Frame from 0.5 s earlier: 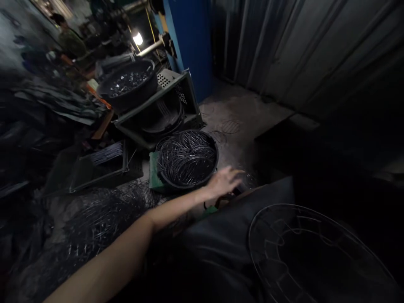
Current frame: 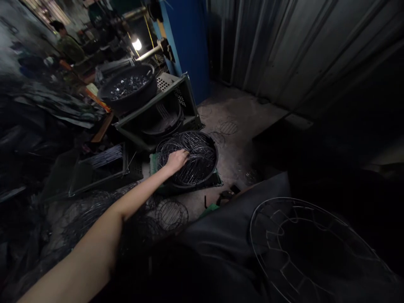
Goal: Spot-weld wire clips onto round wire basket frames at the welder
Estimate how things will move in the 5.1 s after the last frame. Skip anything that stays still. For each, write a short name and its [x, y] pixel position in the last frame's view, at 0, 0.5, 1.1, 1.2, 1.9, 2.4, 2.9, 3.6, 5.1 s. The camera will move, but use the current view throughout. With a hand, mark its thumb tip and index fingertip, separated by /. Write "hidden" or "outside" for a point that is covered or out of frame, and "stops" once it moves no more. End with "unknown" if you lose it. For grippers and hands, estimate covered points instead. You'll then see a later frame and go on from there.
round wire basket frame: [319, 255] [319, 255] [318, 255] [321, 254] [311, 249] [307, 246] [322, 261] [322, 258] [380, 259]
round wire grate with parallel bars: hidden [207, 159] [330, 257] [332, 255] [332, 250] [339, 258] [345, 271] [341, 263] outside
left hand: [188, 159]/[188, 158] [200, 153]/[205, 150] [339, 209]/[341, 210] [337, 209]/[339, 208] [313, 206]/[315, 204] [300, 202]/[295, 193] [297, 223]/[281, 208] [305, 211]/[307, 197] [334, 234]/outside

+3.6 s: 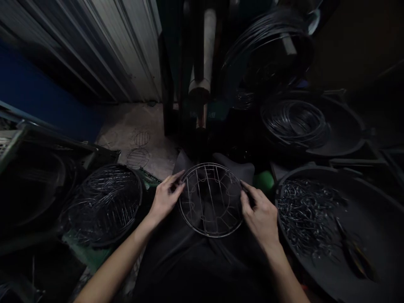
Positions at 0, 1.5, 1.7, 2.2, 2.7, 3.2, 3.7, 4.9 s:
round wire basket frame: [211, 200] [214, 183] [205, 177] [215, 183] [213, 182] [215, 175] [208, 165] [208, 151]
round wire grate with parallel bars: [211, 199] [212, 177] [208, 174] [216, 178] [213, 178] [215, 172] [206, 161] [205, 146]
small bent wire clip: hidden hidden hidden hidden hidden [228, 183] [211, 161] [205, 150]
left hand: [183, 185]/[183, 173] [186, 194]/[193, 156] [187, 187]/[194, 158] [197, 187]/[204, 162] [197, 186]/[202, 163] [196, 180]/[208, 160] [193, 173]/[202, 154] [189, 160]/[197, 143]
right hand: [244, 191]/[239, 181] [243, 201]/[230, 195] [233, 193]/[224, 186] unknown

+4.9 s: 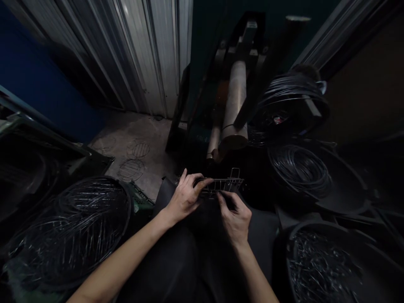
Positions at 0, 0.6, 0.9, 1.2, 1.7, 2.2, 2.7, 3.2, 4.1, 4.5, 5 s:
round wire basket frame: [220, 188] [217, 177] [218, 173] [219, 171] [218, 171] [218, 170] [218, 170] [211, 169] [226, 218] stops
round wire grate with parallel bars: [220, 183] [217, 173] [218, 169] [219, 167] [218, 167] [218, 165] [219, 164] [212, 163] [228, 212] stops
small bent wire clip: [218, 188] [217, 177] [217, 174] [218, 171] [217, 170] [217, 171] hidden hidden hidden hidden hidden
small bent wire clip: hidden hidden hidden hidden hidden hidden hidden hidden hidden [302, 269] [235, 215]
left hand: [198, 195]/[212, 178] [196, 186]/[211, 171] [198, 181]/[210, 168] [200, 179]/[211, 165] [201, 176]/[211, 163] [201, 177]/[209, 161] [204, 181]/[205, 158] [191, 178]/[184, 160] [212, 226]/[220, 209] [213, 223]/[223, 201] [213, 221]/[223, 202]
right hand: [219, 196]/[217, 195] [218, 187]/[216, 184] [218, 183]/[216, 181] [218, 180]/[216, 178] [217, 179]/[217, 176] [217, 177]/[215, 176] [218, 182]/[223, 176] [221, 180]/[223, 178] outside/[324, 296] [304, 275]/[304, 273] [232, 222]/[231, 223]

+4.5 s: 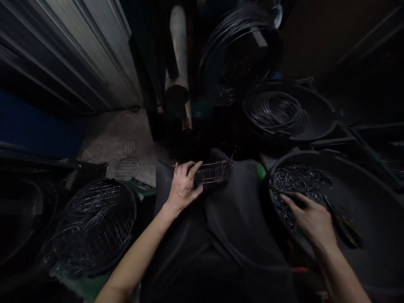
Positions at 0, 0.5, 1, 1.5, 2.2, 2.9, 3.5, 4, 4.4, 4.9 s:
round wire basket frame: [208, 173] [206, 172] [194, 155] [189, 142] [189, 138] [188, 139] [185, 147] [196, 152] [199, 153] [195, 154]
round wire grate with parallel bars: [208, 168] [206, 167] [193, 151] [188, 138] [187, 134] [187, 133] [184, 142] [196, 145] [198, 147] [194, 149]
small bent wire clip: [280, 193] [213, 169] [194, 156] [189, 143] [190, 138] hidden hidden hidden hidden hidden
left hand: [200, 183]/[202, 162] [198, 181]/[201, 163] [187, 169]/[186, 150] [182, 155]/[181, 137] [182, 150]/[181, 131] [183, 152]/[174, 130] [170, 158]/[164, 143] [183, 167]/[183, 150] [186, 165]/[186, 145] [188, 163]/[185, 143]
right hand: [281, 196]/[282, 195] [210, 175]/[213, 177] [196, 164]/[195, 163] [192, 151]/[191, 149] [191, 146]/[191, 143] [196, 146]/[198, 140] [258, 169]/[261, 167] unknown

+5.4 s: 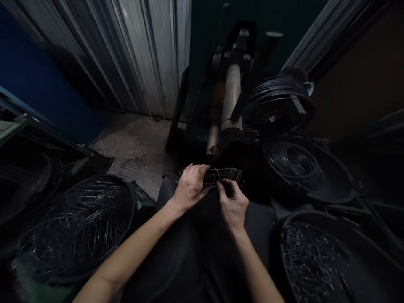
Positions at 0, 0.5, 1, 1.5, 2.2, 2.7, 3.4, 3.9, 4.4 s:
round wire basket frame: [216, 178] [214, 170] [215, 164] [214, 165] [214, 163] [211, 165] [208, 176] [215, 175] [211, 176]
round wire grate with parallel bars: [216, 173] [214, 165] [215, 160] [213, 160] [214, 158] [211, 160] [209, 171] [216, 170] [212, 171]
small bent wire clip: [219, 177] [217, 172] [216, 166] [216, 166] [218, 165] hidden hidden hidden hidden
left hand: [206, 185]/[211, 169] [208, 178]/[210, 164] [209, 173]/[211, 159] [209, 172]/[210, 159] [209, 173]/[210, 159] [201, 178]/[197, 153] [194, 183]/[193, 165] [204, 184]/[206, 168] [207, 183]/[205, 164]
right hand: [219, 183]/[219, 183] [218, 177]/[217, 176] [217, 172]/[217, 171] [217, 171]/[217, 170] [218, 175]/[220, 172] [216, 174]/[224, 175] [296, 255]/[302, 263] [297, 264]/[302, 262] [336, 281]/[345, 275]

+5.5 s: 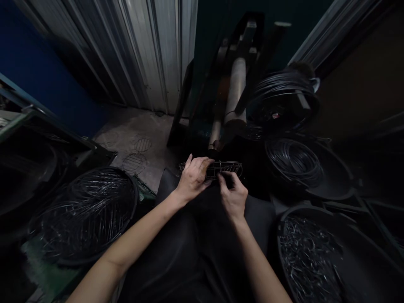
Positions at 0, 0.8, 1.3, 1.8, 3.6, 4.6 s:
round wire basket frame: [216, 171] [214, 161] [215, 157] [215, 157] [224, 174] [218, 175]
round wire grate with parallel bars: [216, 166] [214, 156] [215, 153] [215, 153] [225, 169] [219, 169]
small bent wire clip: [220, 168] [217, 162] [218, 158] [220, 157] hidden hidden
left hand: [211, 178]/[214, 162] [209, 170]/[212, 156] [212, 166]/[214, 151] [211, 164]/[212, 151] [200, 179]/[212, 162] [202, 177]/[216, 163]
right hand: [220, 175]/[219, 175] [217, 169]/[216, 167] [219, 165]/[217, 163] [219, 164]/[217, 162] [305, 262]/[309, 264] [222, 174]/[223, 177]

